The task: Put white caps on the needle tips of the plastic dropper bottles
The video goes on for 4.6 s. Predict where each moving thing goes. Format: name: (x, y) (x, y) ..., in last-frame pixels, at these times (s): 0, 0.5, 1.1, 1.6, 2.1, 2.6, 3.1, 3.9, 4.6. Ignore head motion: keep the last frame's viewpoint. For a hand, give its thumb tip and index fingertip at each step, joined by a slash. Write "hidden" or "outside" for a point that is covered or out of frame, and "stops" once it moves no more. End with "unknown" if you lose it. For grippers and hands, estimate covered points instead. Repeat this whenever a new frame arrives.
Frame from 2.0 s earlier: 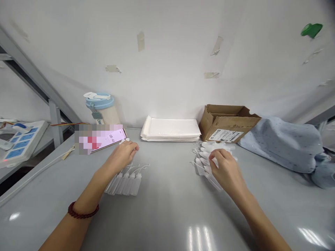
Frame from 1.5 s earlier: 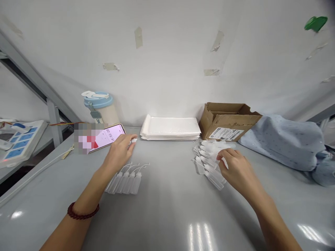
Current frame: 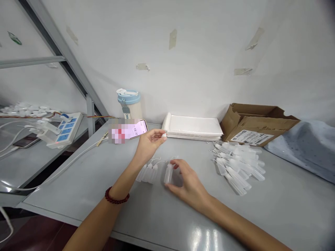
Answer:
translucent plastic dropper bottle: (168, 174) (191, 169) (192, 170) (193, 171) (197, 170) (198, 161) (200, 161) (200, 164) (200, 165)
small white cap: (164, 135) (188, 155) (189, 156) (189, 159) (190, 160) (190, 155) (193, 159) (192, 162) (193, 163)
thin white tether with tip cover: (173, 159) (191, 150) (195, 153) (193, 150) (189, 154) (184, 149) hidden hidden (186, 162)
left hand: (168, 138)/(166, 133) (190, 156)/(188, 153) (189, 156)/(188, 154) (191, 157)/(191, 154) (192, 160)/(194, 157) (191, 155)/(190, 155) (194, 159)/(192, 159) (195, 160)/(189, 154) (195, 165)/(197, 166)
right hand: (169, 183)/(169, 164) (192, 179)/(194, 156) (194, 178)/(192, 159) (198, 180)/(194, 160) (206, 178)/(197, 162) (208, 162)/(199, 159) (206, 162)/(199, 157) (206, 164)/(199, 162) (208, 160)/(202, 166)

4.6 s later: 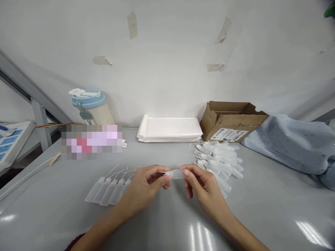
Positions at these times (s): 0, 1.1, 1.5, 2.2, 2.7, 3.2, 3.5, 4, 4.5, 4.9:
translucent plastic dropper bottle: (178, 174) (179, 178) (180, 175) (179, 176) (179, 178) (179, 175) (198, 153) (220, 148) hidden hidden
small white cap: (169, 174) (171, 177) (169, 176) (170, 179) (171, 181) (170, 178) (189, 151) hidden hidden hidden
left hand: (171, 177)/(173, 177) (171, 180)/(171, 183) (171, 177)/(168, 193) (173, 182)/(168, 194) (172, 185)/(173, 186) (172, 182)/(170, 191) (159, 162)/(160, 160) (117, 147)/(123, 145) (116, 154)/(129, 147) (120, 152)/(130, 148)
right hand: (184, 170)/(178, 176) (184, 170)/(188, 190) (185, 174)/(179, 176) (186, 174)/(182, 181) (184, 168)/(189, 186) (185, 175)/(179, 173) (204, 156)/(200, 155) (229, 146)/(226, 146) (225, 152)/(227, 150) (207, 159)/(207, 152)

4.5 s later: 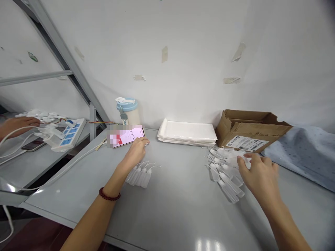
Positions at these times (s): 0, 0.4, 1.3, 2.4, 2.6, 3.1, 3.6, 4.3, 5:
translucent plastic dropper bottle: (147, 178) (147, 178) (154, 180) (196, 182) (194, 183) (193, 183) (194, 184) (196, 184) (194, 188)
small white cap: hidden (148, 147) (150, 146) (186, 172) (186, 175) (188, 177) (189, 178) (189, 178) (188, 181)
left hand: (141, 148)/(150, 144) (144, 147)/(151, 145) (151, 148)/(153, 147) (187, 174)/(186, 173) (187, 177)/(188, 177) (189, 178)/(189, 180) (190, 174)/(188, 179) (190, 179)/(191, 182) (189, 180)/(188, 186)
right hand: (239, 157)/(243, 157) (219, 159)/(219, 153) (148, 189)/(149, 172) (191, 181)/(190, 182) (190, 182)/(189, 183) (189, 184)/(190, 187) (190, 185)/(196, 188) (190, 185)/(193, 190) (188, 183)/(193, 191)

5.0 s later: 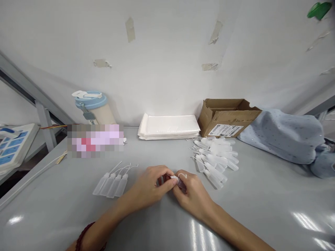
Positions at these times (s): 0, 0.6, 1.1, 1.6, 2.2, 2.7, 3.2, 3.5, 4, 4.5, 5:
translucent plastic dropper bottle: (181, 184) (181, 185) (181, 181) (184, 172) (180, 171) (181, 167) (180, 170) (179, 170) (220, 144) hidden hidden
small white cap: (174, 178) (174, 178) (174, 176) (173, 172) (171, 170) (172, 166) (173, 168) (172, 168) hidden hidden hidden
left hand: (176, 177)/(175, 184) (176, 180)/(175, 187) (175, 177)/(175, 183) (174, 172)/(172, 183) (173, 171)/(174, 174) (174, 170)/(171, 187) (172, 166)/(173, 176) (173, 168)/(174, 172) (124, 142)/(127, 140) (120, 145)/(120, 144) (128, 146)/(127, 140)
right hand: (175, 180)/(180, 188) (174, 185)/(179, 190) (176, 181)/(178, 186) (180, 172)/(182, 180) (179, 172)/(172, 168) (182, 169)/(177, 164) (183, 173)/(175, 167) (181, 168)/(176, 171) (230, 144)/(233, 135) (206, 155)/(203, 153) (137, 187)/(134, 180)

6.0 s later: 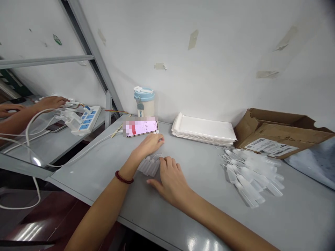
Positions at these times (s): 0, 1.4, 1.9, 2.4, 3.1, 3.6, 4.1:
translucent plastic dropper bottle: (155, 168) (205, 175) (205, 177) (204, 177) (207, 169) outside hidden
small white cap: hidden (204, 159) (199, 159) (201, 163) (200, 159) (196, 158) hidden
thin white tether with tip cover: hidden (203, 153) (190, 156) hidden hidden (195, 207) (195, 207)
left hand: (164, 141)/(164, 142) (206, 161)/(205, 159) (202, 159)/(200, 158) (203, 160)/(202, 161) (201, 157)/(198, 148) (200, 158)/(196, 149) (210, 184)/(207, 187)
right hand: (149, 180)/(158, 164) (206, 183)/(202, 163) (206, 184)/(202, 163) (203, 183)/(205, 162) (212, 172)/(202, 178) (230, 168)/(226, 170) (208, 232)/(199, 223)

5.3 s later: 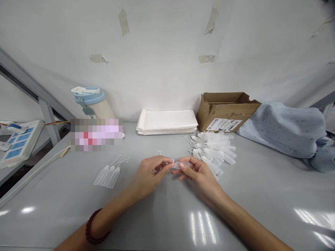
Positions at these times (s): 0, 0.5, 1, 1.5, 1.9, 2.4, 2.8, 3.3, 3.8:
translucent plastic dropper bottle: (182, 166) (180, 167) (181, 168) (181, 167) (182, 165) (180, 166) (175, 169) (178, 171) (176, 172)
small white cap: hidden hidden hidden hidden (159, 168) (165, 160) (170, 163) (173, 168) (170, 171)
thin white tether with tip cover: (165, 159) (166, 158) (170, 154) (174, 155) (177, 153) (176, 154) (167, 158) (168, 158) (162, 166)
left hand: (172, 165)/(174, 166) (173, 166)/(173, 168) (170, 165)/(175, 166) (170, 166)/(178, 165) (164, 161)/(170, 161) (168, 159)/(167, 151) (174, 163)/(173, 155) (174, 164)/(173, 154) (172, 172)/(171, 173)
right hand: (179, 162)/(178, 163) (179, 164)/(179, 167) (178, 166)/(172, 163) (177, 166)/(171, 161) (176, 166)/(178, 162) (179, 162)/(177, 165) (172, 169)/(173, 168) (173, 170)/(172, 169) (173, 175)/(173, 167)

